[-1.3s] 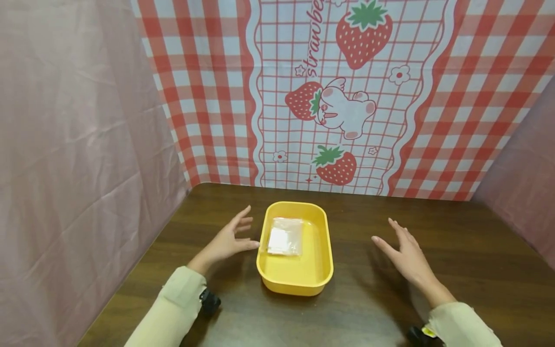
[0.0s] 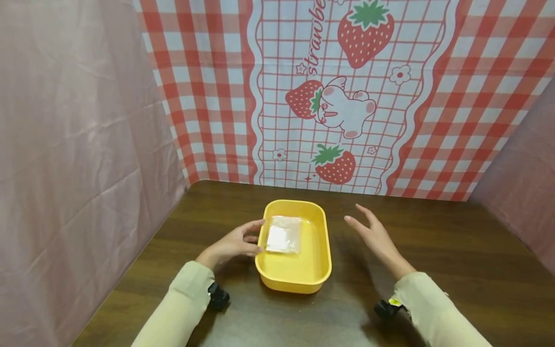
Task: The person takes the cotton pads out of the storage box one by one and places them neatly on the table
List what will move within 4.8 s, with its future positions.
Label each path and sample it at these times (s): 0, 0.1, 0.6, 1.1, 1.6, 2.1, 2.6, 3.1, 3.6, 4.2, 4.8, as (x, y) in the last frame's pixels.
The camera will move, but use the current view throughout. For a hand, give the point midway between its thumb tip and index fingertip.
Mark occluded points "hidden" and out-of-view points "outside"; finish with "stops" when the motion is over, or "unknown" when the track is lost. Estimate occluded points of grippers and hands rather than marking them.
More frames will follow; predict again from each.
cotton pad in clear zip bag: (284, 235) (284, 235) (284, 235) (284, 235) (284, 235) (284, 235) (284, 235) (282, 235) (284, 231) (289, 217) (301, 211)
right hand: (357, 209) (354, 208) (340, 198) (326, 192) (314, 189) (297, 198) (281, 223) (282, 236) (283, 228) (288, 217) (300, 211)

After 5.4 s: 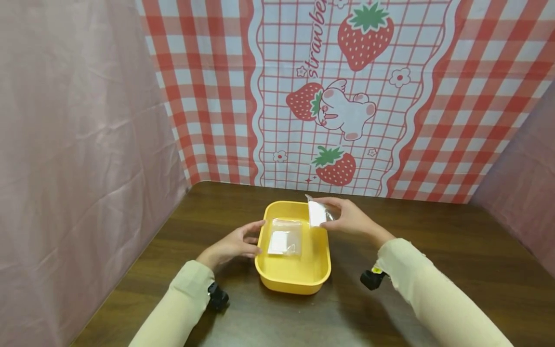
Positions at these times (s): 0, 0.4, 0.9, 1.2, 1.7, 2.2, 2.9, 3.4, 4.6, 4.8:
cotton pad in clear zip bag: (323, 212) (340, 216) (353, 229) (353, 238) stops
right hand: (320, 212) (337, 216) (352, 230) (353, 240) (354, 243) (354, 241) (354, 221) (345, 210) (313, 193) (310, 191)

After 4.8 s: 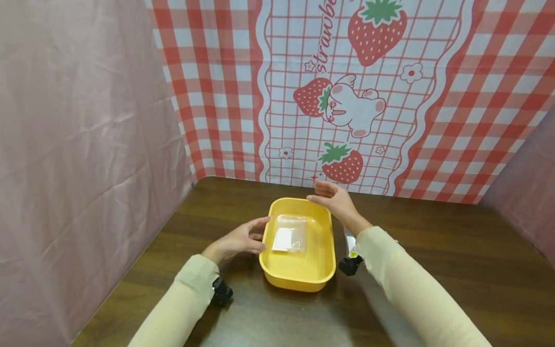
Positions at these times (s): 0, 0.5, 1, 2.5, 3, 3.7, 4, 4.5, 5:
cotton pad in clear zip bag: (289, 234) (289, 234) (289, 234) (291, 230) (295, 221) (300, 210) (307, 209) (318, 211) (336, 214)
right hand: (316, 189) (302, 189) (290, 205) (289, 231) (292, 222) (299, 211) (304, 209) (315, 210) (333, 215)

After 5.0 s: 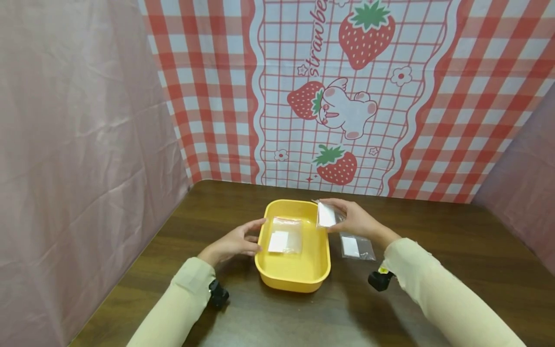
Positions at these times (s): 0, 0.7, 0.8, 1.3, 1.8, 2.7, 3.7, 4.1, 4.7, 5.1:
cotton pad in clear zip bag: (330, 214) (363, 221) (368, 223) (386, 238) (396, 246) stops
right hand: (327, 215) (359, 222) (363, 224) (381, 239) (393, 247) (390, 245) (375, 235) (364, 230) (347, 223) (337, 218)

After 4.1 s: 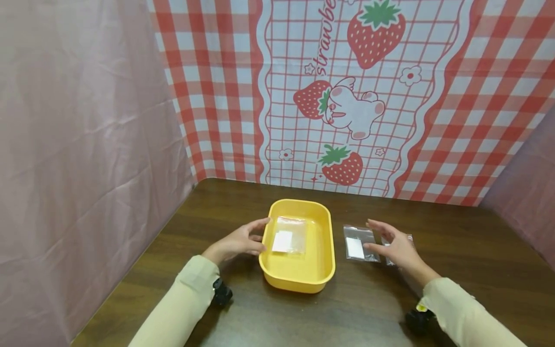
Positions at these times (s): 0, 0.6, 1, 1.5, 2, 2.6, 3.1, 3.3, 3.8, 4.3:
right hand: (369, 232) (353, 224) (342, 219) (331, 214) (321, 208) (309, 199) (301, 194) (297, 195) (288, 208) (286, 227)

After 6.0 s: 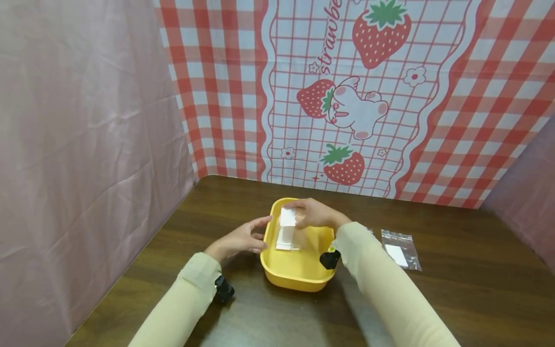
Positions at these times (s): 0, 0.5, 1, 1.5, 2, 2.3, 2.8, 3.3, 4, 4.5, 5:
cotton pad in clear zip bag: (293, 217) (298, 210) (309, 209) (330, 212) (348, 221) (363, 226) (388, 240) (418, 254) (438, 258) (437, 256) (434, 255)
right hand: (295, 216) (299, 210) (309, 208) (328, 212) (344, 221) (359, 226) (384, 240) (412, 253) (439, 262) (441, 266) (433, 244)

